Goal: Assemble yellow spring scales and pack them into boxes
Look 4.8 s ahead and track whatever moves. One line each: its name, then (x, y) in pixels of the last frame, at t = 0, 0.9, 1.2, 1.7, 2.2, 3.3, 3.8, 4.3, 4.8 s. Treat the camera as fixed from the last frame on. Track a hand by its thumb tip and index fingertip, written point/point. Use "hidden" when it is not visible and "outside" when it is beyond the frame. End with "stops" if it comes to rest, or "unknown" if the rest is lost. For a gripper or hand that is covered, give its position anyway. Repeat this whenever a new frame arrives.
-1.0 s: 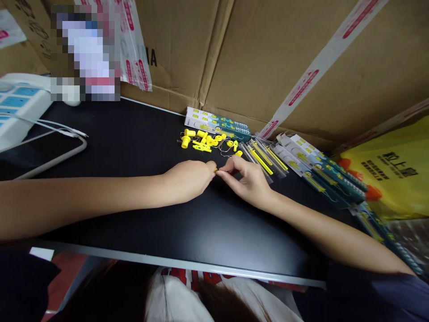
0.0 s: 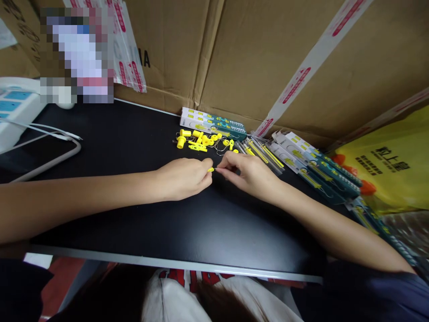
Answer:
left hand: (210, 174)/(203, 177) (208, 172)/(202, 175) (207, 173)/(202, 176) (207, 173)/(202, 177) (209, 173)/(203, 179) (213, 169)/(219, 171) (214, 176)/(224, 160) (214, 177)/(225, 160) (214, 170)/(226, 153)
right hand: (218, 172)/(222, 174) (218, 172)/(222, 175) (216, 171)/(221, 174) (217, 173)/(217, 175) (213, 174)/(220, 174) (214, 171)/(222, 176) (220, 175)/(226, 179) (218, 180)/(222, 184) (217, 174)/(222, 172)

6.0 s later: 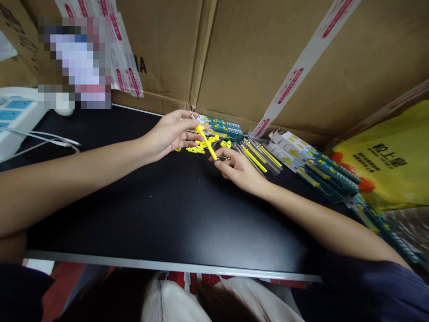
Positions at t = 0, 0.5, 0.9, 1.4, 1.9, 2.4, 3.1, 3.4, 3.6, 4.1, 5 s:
yellow scale rod with spring and hook: (207, 144) (208, 142) (204, 142) (191, 155) (190, 153) (187, 150) (197, 149) (198, 153) (196, 158) (196, 161) (197, 162)
yellow slotted adjuster piece: (236, 163) (236, 163) (236, 163) (236, 163) (236, 163) (236, 163) (236, 163) (234, 159) (234, 154) (226, 165) (215, 168)
left hand: (203, 121)/(200, 118) (214, 142)/(206, 143) (210, 131)/(209, 136) (207, 147)/(211, 140) (203, 137)/(205, 139) (201, 131)/(202, 138) (208, 149)/(211, 151) (209, 154)/(210, 153) (211, 158)/(210, 157) (212, 163)/(207, 161) (210, 162)/(206, 161)
right hand: (213, 164)/(213, 164) (211, 172)/(209, 172) (207, 181)/(204, 176) (221, 159)/(219, 158) (235, 147)/(231, 148) (241, 151)/(238, 154) (237, 160)/(235, 160) (239, 159)/(237, 160) (236, 158)/(237, 157) (215, 171)/(226, 165) (216, 169)/(218, 165)

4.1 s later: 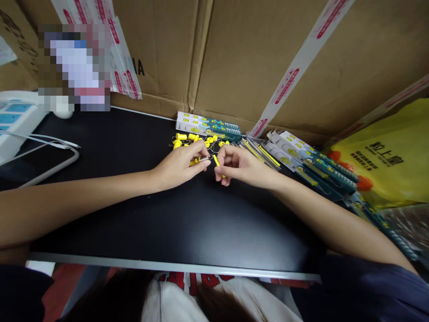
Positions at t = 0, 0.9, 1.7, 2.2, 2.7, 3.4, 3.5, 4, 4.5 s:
yellow slotted adjuster piece: (219, 165) (210, 168) (203, 170) (204, 169) (202, 170) (213, 167) (213, 166) (214, 168) (217, 166)
left hand: (209, 163)/(205, 162) (208, 162)/(204, 162) (207, 162)/(202, 162) (206, 164)/(203, 164) (207, 166)/(204, 165) (209, 162)/(205, 169) (209, 162)/(204, 172) (209, 164)/(201, 175) (207, 165)/(203, 169)
right hand: (212, 171)/(224, 166) (213, 169)/(216, 165) (210, 172)/(217, 168) (208, 175)/(215, 170) (207, 177)/(215, 172) (215, 171)/(221, 168) stops

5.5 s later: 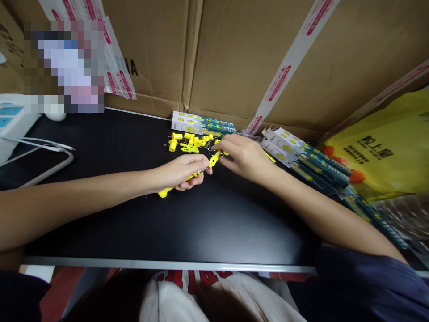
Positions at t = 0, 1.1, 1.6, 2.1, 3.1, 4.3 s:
yellow scale rod with spring and hook: (184, 180) (184, 180) (185, 180) (185, 180) (186, 169) (204, 164)
yellow slotted adjuster piece: (214, 159) (214, 158) (217, 159) (216, 159) (215, 148) (245, 139)
clear plastic scale tube: hidden (245, 146) (248, 117) (245, 120) (238, 130) (253, 135)
left hand: (209, 163)/(209, 174) (209, 164)/(210, 172) (211, 166)/(210, 174) (210, 167)/(209, 175) (194, 162)/(199, 149) (208, 146)/(203, 157)
right hand: (220, 153)/(216, 152) (237, 152)/(250, 154) (246, 111)/(243, 123) (246, 110)/(237, 126) (229, 129)/(230, 134) (216, 155)/(218, 151)

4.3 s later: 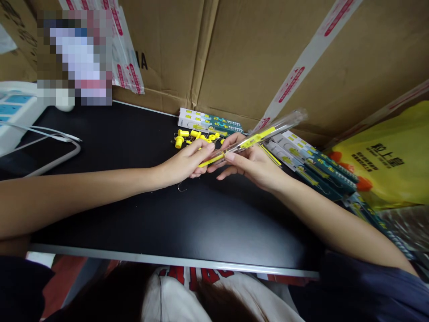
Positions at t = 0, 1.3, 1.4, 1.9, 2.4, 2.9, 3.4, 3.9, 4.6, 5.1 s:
yellow scale rod with spring and hook: (210, 162) (232, 147) (232, 147) (236, 145) (236, 147) (236, 147) (237, 148) (237, 149) (236, 152) (237, 147)
yellow slotted adjuster piece: (256, 139) (278, 110) (278, 109) (280, 105) (281, 108) (281, 111) (284, 112) (279, 112) (286, 122) (298, 116)
clear plastic scale tube: (265, 135) (284, 107) (277, 109) (256, 128) (256, 129) (256, 131) (258, 131) (256, 133) (259, 140) (264, 133)
left hand: (216, 144)/(211, 155) (218, 167)/(211, 173) (219, 167)/(213, 174) (219, 167)/(216, 175) (219, 168)/(212, 177) (219, 169)/(214, 176) (220, 166)/(217, 173) (225, 169)/(219, 178) (223, 167)/(214, 176) (219, 158)/(214, 169)
right hand: (226, 153)/(227, 149) (247, 126)/(249, 129) (245, 128)/(246, 131) (232, 146)/(230, 146) (225, 151)/(232, 151) (223, 153)/(232, 151) (227, 149)/(232, 149) (226, 155)/(231, 152) (225, 162)/(227, 154) (223, 158)/(226, 149)

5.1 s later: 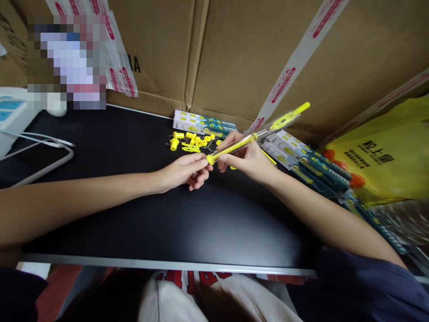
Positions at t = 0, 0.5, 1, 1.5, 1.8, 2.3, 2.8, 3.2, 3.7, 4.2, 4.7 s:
yellow scale rod with spring and hook: (231, 148) (218, 165) (200, 133) (181, 122) (177, 103) (178, 107) (186, 134) (187, 138) (189, 139) stops
yellow slotted adjuster piece: (288, 117) (274, 169) (242, 125) (220, 120) (221, 101) (225, 105) (226, 139) (225, 145) (227, 148) (227, 147) (227, 151)
clear plastic scale tube: (257, 135) (244, 166) (219, 130) (199, 121) (196, 101) (198, 106) (203, 136) (204, 141) (205, 143) stops
left hand: (213, 160)/(209, 171) (213, 160)/(209, 167) (191, 128)/(196, 134) (174, 115)/(177, 119) (166, 95)/(172, 100) (168, 99)/(173, 102) (179, 128)/(181, 131) (181, 132)/(184, 134) (182, 133)/(185, 136) stops
right hand: (217, 161)/(221, 151) (206, 177)/(211, 165) (220, 148)/(223, 141) (222, 147)/(221, 146) (185, 151)/(182, 145) (165, 145)/(166, 140) (235, 153)/(245, 153) (238, 151)/(246, 147) (235, 154)/(242, 150) (237, 153)/(243, 150) (233, 155)/(239, 151)

